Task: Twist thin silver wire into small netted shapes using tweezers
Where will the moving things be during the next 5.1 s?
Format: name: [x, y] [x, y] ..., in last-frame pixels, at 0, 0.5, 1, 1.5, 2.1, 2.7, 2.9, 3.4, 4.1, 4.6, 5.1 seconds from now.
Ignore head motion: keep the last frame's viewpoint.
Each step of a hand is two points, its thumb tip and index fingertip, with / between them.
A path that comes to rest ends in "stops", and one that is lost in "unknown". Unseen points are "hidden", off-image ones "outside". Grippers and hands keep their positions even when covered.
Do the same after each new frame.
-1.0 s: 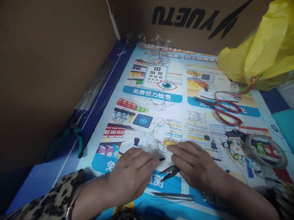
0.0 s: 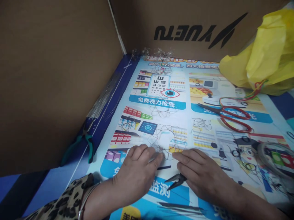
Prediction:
yellow-handled needle-nose pliers: [179, 179] [180, 178] [179, 177] [180, 177] [177, 178] [175, 179] [175, 180] [179, 174] [180, 170] [179, 168] [185, 166]
left hand: [153, 165]/[163, 154] [153, 164]/[164, 156] [158, 160]/[160, 150] [161, 146]/[161, 136] [158, 135]/[169, 125] [160, 133]/[168, 125] [160, 133]/[168, 125] [160, 133]/[168, 125] [165, 136]/[169, 127] [164, 135]/[169, 128] [160, 129]/[167, 122]
right hand: [186, 171]/[178, 170] [185, 172]/[178, 170] [184, 170]/[177, 169] [183, 170]/[177, 170] [182, 170]/[178, 169] [181, 174]/[177, 169] [182, 174]/[178, 170] [184, 173]/[178, 169] [187, 172]/[178, 169] [186, 169]/[176, 164] [191, 166]/[179, 160]

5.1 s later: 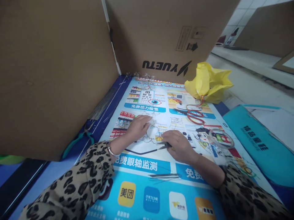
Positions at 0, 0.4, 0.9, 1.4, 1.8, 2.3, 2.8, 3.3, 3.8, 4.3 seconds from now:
yellow-handled needle-nose pliers: [166, 145] [172, 133] [172, 125] [158, 122] [158, 122] [159, 122] [158, 123] [157, 125] [156, 125] [175, 113]
left hand: [149, 124]/[153, 118] [146, 122]/[150, 118] [149, 124]/[151, 121] [150, 124]/[152, 124] stops
right hand: [170, 145]/[162, 141] [170, 133]/[167, 130] [169, 126]/[166, 123] [154, 124]/[153, 122] [154, 124]/[154, 122] [155, 124]/[155, 122] [156, 124]/[154, 123] [156, 126]/[153, 125] [156, 127]/[153, 126] [169, 115]/[169, 114]

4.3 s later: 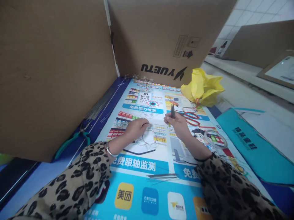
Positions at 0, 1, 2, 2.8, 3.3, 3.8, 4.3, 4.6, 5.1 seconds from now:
yellow-handled needle-nose pliers: [173, 114] [172, 123] [175, 143] [179, 147] stops
thin silver wire strand: hidden hidden hidden [161, 159] [159, 142] [169, 104] [162, 111] [161, 112] [161, 113]
left hand: [146, 125]/[149, 126] [160, 175]/[161, 167] [149, 162]/[151, 165] [154, 165]/[154, 166] [154, 148]/[152, 150] [164, 107]/[163, 110] [156, 113]/[157, 114] [155, 114]/[156, 115] [155, 115]/[156, 116]
right hand: [167, 115]/[167, 115] [165, 125]/[165, 126] [176, 147]/[175, 140] [168, 167]/[162, 162] [166, 148]/[164, 151] [177, 109]/[170, 110] [167, 113]/[164, 116] [164, 114]/[163, 116] [163, 114]/[162, 117]

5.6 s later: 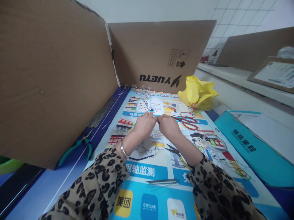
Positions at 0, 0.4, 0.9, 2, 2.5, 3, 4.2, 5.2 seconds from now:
left hand: [152, 120]/[154, 122] [150, 120]/[153, 120] [150, 117]/[154, 119] [154, 116]/[154, 116] [155, 115]/[154, 115] [155, 114]/[154, 115] [153, 117]/[154, 118] [154, 118]/[152, 119]
right hand: [160, 121]/[159, 122] [160, 121]/[157, 122] [157, 121]/[157, 120] [156, 117]/[159, 117] [156, 116]/[159, 117] [156, 116]/[159, 116] [155, 118]/[158, 118] [154, 120]/[158, 120]

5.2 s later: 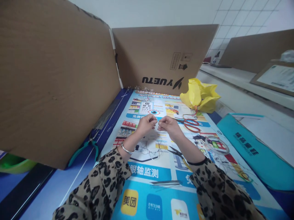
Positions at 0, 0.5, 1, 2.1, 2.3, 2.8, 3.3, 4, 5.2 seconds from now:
yellow-handled needle-nose pliers: [179, 153] [179, 153] [179, 153] [179, 153] [178, 153] [178, 150] [178, 151] [177, 153] [190, 134]
thin silver wire strand: [158, 122] [158, 121] [158, 120] [154, 127] [154, 126] [159, 126] hidden hidden hidden
left hand: [157, 121]/[156, 122] [157, 121]/[156, 122] [157, 120]/[157, 122] [154, 128]/[153, 129] [154, 127]/[153, 129] [158, 127]/[157, 129] [172, 167]/[172, 171] [171, 186]/[169, 182] [169, 179]/[171, 182]
right hand: [157, 123]/[161, 123] [158, 122]/[161, 123] [157, 123]/[160, 122] [179, 157]/[177, 150] [182, 161]/[177, 151] [180, 154]/[179, 151] [179, 153]/[177, 149] [184, 162]/[177, 150] [191, 138]/[190, 135]

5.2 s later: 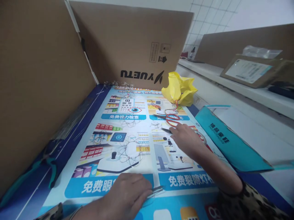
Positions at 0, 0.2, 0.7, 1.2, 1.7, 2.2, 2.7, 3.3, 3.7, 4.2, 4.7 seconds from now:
yellow-handled needle-nose pliers: [171, 131] [170, 127] [169, 133] [165, 129] [162, 128] [166, 126] [166, 125] [164, 122] [155, 131] [152, 138] [154, 136]
left hand: [149, 191]/[151, 194] [147, 189]/[150, 192] [147, 186]/[149, 188] [148, 185]/[150, 188] [148, 185]/[149, 189] [148, 187]/[148, 189] [149, 192]/[151, 191] [149, 129]/[145, 119] [145, 129]/[147, 123] [139, 125]/[142, 128] [144, 139]/[146, 141]
right hand: [172, 135]/[171, 132] [171, 130]/[169, 125] [171, 134]/[171, 134] [166, 131]/[167, 131] [167, 130]/[165, 130] [172, 127]/[168, 125] [172, 125]/[166, 122] [165, 126]/[161, 118] [153, 134]/[151, 127] [151, 139]/[149, 136] [150, 137]/[150, 139]

